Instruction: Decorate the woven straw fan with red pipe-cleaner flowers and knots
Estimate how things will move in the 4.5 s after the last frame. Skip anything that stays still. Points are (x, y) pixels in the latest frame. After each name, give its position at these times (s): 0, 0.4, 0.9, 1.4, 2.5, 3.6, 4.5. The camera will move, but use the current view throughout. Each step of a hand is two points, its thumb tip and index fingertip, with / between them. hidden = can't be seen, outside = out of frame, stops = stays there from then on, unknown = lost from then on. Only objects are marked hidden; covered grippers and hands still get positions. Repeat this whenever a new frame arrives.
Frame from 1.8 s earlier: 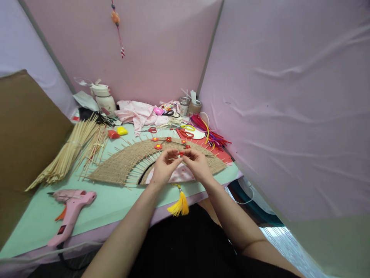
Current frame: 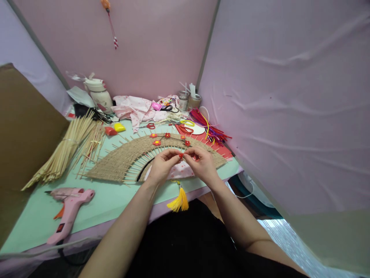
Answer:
right hand: (185, 154)/(185, 157) (185, 156)/(185, 159) (186, 155)/(185, 157) (187, 156)/(186, 159) (183, 154)/(185, 158) (186, 151)/(187, 154) (197, 138)/(195, 140)

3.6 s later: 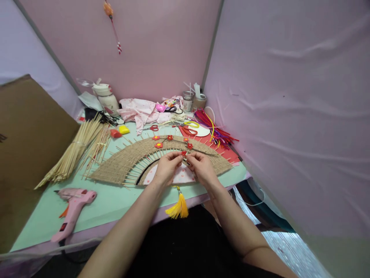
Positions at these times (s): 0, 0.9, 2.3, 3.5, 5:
small red flower: (184, 154) hidden (185, 139) (182, 148) (187, 155)
right hand: (186, 155)/(187, 159) (199, 142)/(197, 143) (188, 138)/(187, 139) (186, 151)/(186, 151) (193, 156)/(192, 158)

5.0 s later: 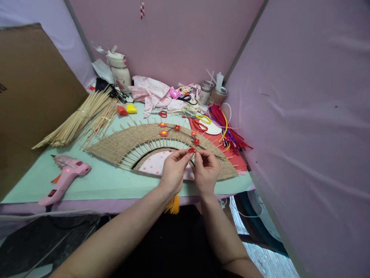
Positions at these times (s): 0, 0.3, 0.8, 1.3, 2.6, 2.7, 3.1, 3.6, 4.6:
small red flower: (191, 151) (188, 154) (191, 163) (189, 156) (188, 155) (187, 155) (187, 161) (190, 168) (196, 156)
left hand: (195, 154)/(192, 151) (193, 156)/(191, 154) (193, 164)/(192, 164) (195, 161)/(193, 159) (193, 160)/(189, 160) (192, 161)/(189, 160) (192, 165)/(189, 165) (188, 169)/(190, 172) (197, 156)/(196, 148)
right hand: (198, 153)/(196, 155) (195, 157)/(193, 158) (194, 162)/(194, 166) (195, 158)/(195, 157) (195, 160)/(193, 159) (193, 162)/(190, 160) (193, 167)/(188, 162) (193, 173)/(190, 172) (198, 154)/(196, 156)

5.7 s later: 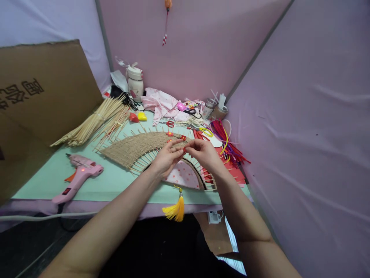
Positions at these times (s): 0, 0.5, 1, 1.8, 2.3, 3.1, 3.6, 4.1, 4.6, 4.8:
small red flower: (184, 150) (179, 150) (179, 151) (192, 152) (194, 152) (193, 156) (191, 152) (191, 153) (189, 153) (194, 151)
left hand: (186, 151)/(183, 140) (179, 152)/(176, 141) (183, 152)/(178, 140) (193, 152)/(191, 151) (194, 154)/(193, 151) (192, 158)/(194, 153) (188, 155)/(190, 151) (189, 157)/(190, 153) (189, 155)/(189, 152) (176, 156)/(175, 150)
right hand: (186, 149)/(185, 149) (180, 149)/(179, 149) (180, 151)/(180, 151) (193, 152)/(193, 152) (200, 152)/(198, 150) (195, 155)/(194, 154) (197, 153)/(193, 154) (196, 153)/(193, 153) (193, 155)/(189, 155) (198, 154)/(194, 153)

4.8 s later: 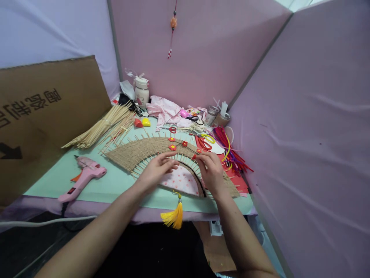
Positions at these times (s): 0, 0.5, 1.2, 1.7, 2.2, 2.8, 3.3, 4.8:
pink hot glue gun: (88, 172) (85, 173) (166, 148) (183, 154) (183, 155) (180, 154) (182, 156) (171, 152)
small red flower: (194, 157) (194, 154) (210, 151) (207, 150) (207, 152) (206, 150) (208, 152) (205, 149)
left hand: (176, 160)/(176, 154) (99, 177)/(85, 177) (174, 150)/(176, 157) (192, 155)/(189, 165) (191, 158)/(189, 169) (189, 158)/(187, 168) (190, 159)/(188, 168) (180, 155)/(178, 163)
right hand: (199, 159)/(194, 158) (197, 157)/(196, 157) (210, 150)/(211, 155) (208, 151)/(211, 159) (208, 152)/(211, 159) (209, 151)/(211, 159) (211, 153)/(211, 157) (206, 149)/(206, 152)

